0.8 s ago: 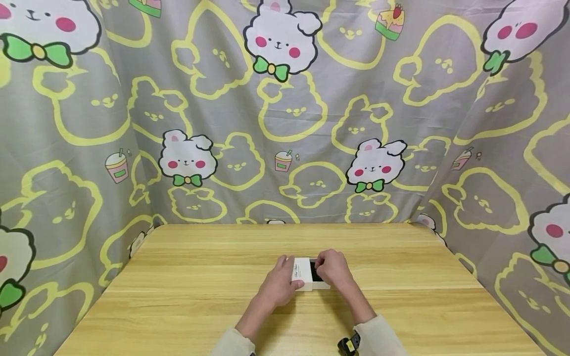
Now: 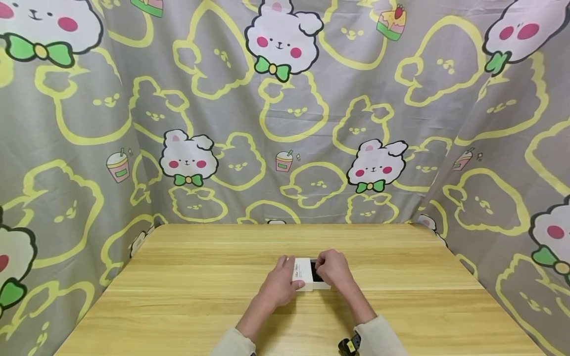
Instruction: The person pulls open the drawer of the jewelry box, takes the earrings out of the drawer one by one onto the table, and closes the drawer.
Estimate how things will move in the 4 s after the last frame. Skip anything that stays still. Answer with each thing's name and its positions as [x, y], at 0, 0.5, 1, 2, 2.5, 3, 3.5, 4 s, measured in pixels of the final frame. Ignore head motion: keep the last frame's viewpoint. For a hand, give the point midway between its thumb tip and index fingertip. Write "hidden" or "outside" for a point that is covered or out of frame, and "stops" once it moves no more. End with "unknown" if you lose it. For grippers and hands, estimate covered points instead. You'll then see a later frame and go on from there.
right hand: [321, 274] [319, 274] [319, 274] [319, 272] [321, 268] [325, 267] [329, 266] [330, 265]

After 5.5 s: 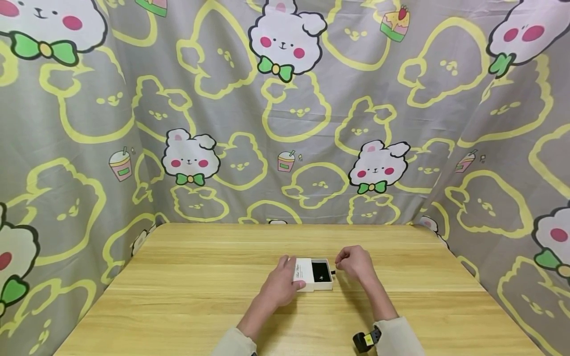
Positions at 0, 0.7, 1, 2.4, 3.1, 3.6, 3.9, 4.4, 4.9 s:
small silver earring: [336, 265] [338, 266] [340, 267] [345, 269] [347, 270] stops
right hand: [340, 268] [342, 269] [344, 270] [350, 273] [353, 272] stops

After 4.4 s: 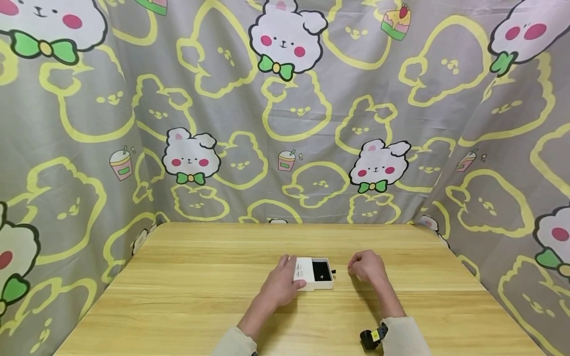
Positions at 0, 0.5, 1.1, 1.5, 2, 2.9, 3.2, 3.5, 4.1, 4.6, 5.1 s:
right hand: [353, 273] [356, 273] [356, 273] [356, 272] [356, 272] [356, 272] [354, 270] [353, 267] [349, 261] [346, 259] [338, 259]

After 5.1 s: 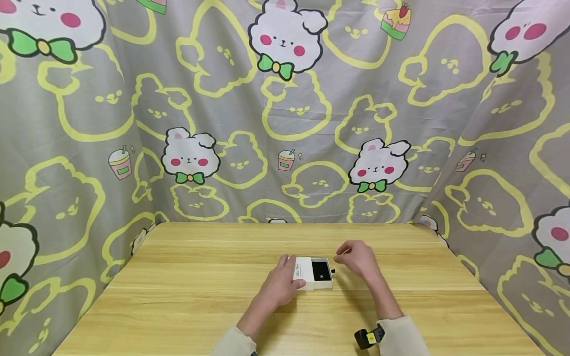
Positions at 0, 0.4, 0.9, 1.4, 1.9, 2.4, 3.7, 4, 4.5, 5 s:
right hand: [338, 259] [331, 262] [326, 266] [325, 270] [323, 273] [323, 276] stops

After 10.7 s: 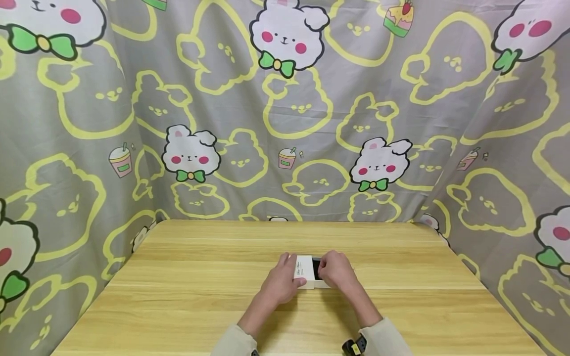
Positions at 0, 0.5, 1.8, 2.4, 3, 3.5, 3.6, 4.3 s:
small silver earring: hidden hidden [320, 270] [320, 269] [322, 269] [326, 265] [328, 265] [333, 264]
right hand: [325, 278] [325, 277] [326, 277] [326, 277] [327, 275] [332, 272] [333, 271] [337, 267]

